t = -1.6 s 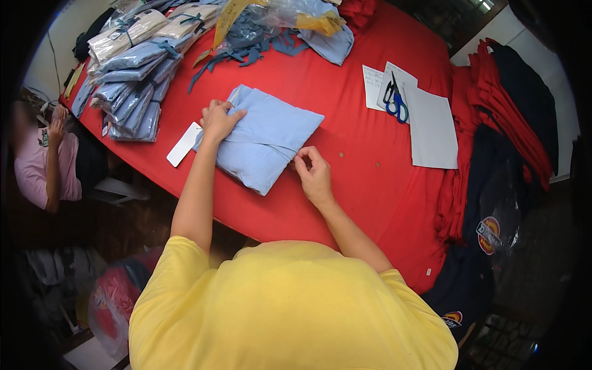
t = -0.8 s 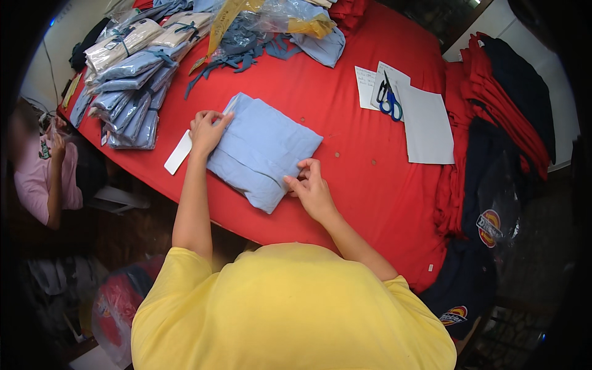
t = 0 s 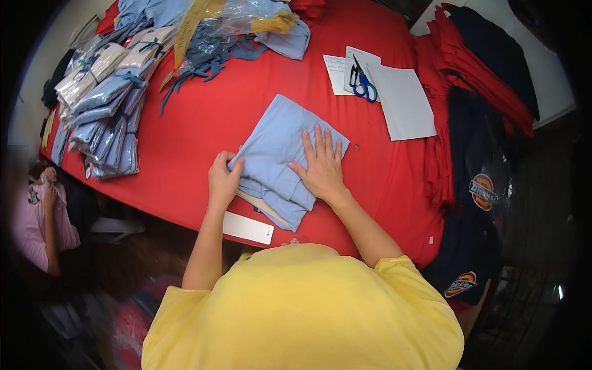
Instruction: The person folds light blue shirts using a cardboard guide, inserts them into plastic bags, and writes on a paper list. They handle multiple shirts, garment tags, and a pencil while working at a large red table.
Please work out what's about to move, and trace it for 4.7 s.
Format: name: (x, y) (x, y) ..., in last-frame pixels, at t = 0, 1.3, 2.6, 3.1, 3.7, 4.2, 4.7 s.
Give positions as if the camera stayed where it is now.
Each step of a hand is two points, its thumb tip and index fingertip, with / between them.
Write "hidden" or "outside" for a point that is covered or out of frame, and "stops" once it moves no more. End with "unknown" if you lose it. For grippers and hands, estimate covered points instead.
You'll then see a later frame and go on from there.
light blue folded shirt: (287, 159) (290, 153) (298, 165) (296, 169) stops
navy and white garment tag: (248, 228) (248, 228) (264, 212) (314, 184) (313, 190) (323, 184) (329, 177)
left hand: (243, 163)/(235, 162) (255, 189)/(249, 184) (220, 144)/(233, 136) (271, 114)/(270, 112) (273, 118)/(272, 111) (291, 173)/(290, 169) (281, 185)/(279, 185)
right hand: (297, 158)/(306, 132) (319, 186)/(324, 193) (379, 179)/(376, 161) (344, 125)/(341, 127) (305, 173)/(312, 162) (325, 156)/(317, 154) (327, 148)/(325, 145)

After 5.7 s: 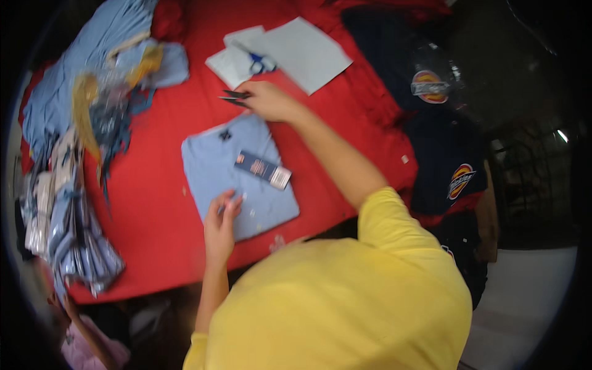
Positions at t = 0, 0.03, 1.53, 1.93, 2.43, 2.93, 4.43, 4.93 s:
light blue folded shirt: (240, 174) (240, 174) (240, 174) (241, 175) (242, 176) (240, 180) (253, 168) (202, 201)
black thread snips: (237, 97) (245, 112) (285, 209) (304, 206) (307, 140) (233, 62) (235, 74) (235, 74)
left hand: (231, 202)/(234, 203) (230, 202)/(234, 203) (227, 259)/(218, 263) (250, 239)/(243, 230) (236, 240)/(232, 241) (241, 293)/(235, 290) (226, 234)/(225, 216) (159, 236)/(151, 228)
right hand: (248, 102)/(242, 99) (254, 116)/(246, 113) (288, 211)/(286, 202) (298, 215)/(303, 209) (306, 147)/(308, 133) (236, 78)/(238, 68) (278, 116)/(273, 107) (243, 153)/(231, 141)

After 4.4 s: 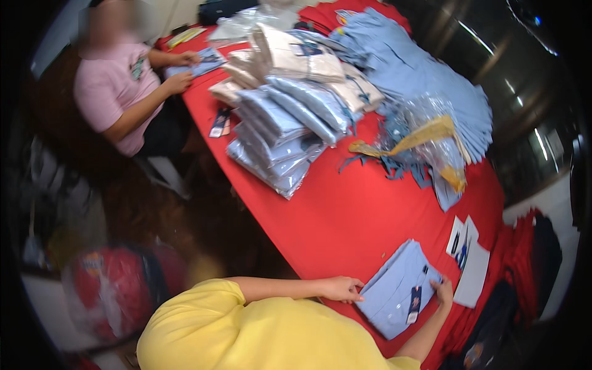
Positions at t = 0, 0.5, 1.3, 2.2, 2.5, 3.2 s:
light blue folded shirt: (400, 289) (368, 264) (356, 259) (355, 259) (355, 259) (355, 266)
left hand: (363, 300)/(361, 286) (335, 240)/(339, 228) (133, 301)/(121, 306) (140, 287)/(130, 287) (248, 271)/(251, 271) (323, 280)/(310, 270)
right hand: (430, 282)/(433, 275) (403, 274)/(406, 260) (396, 274)/(397, 261) (391, 277)/(395, 264) (392, 279)/(395, 264) (395, 260)/(394, 262)

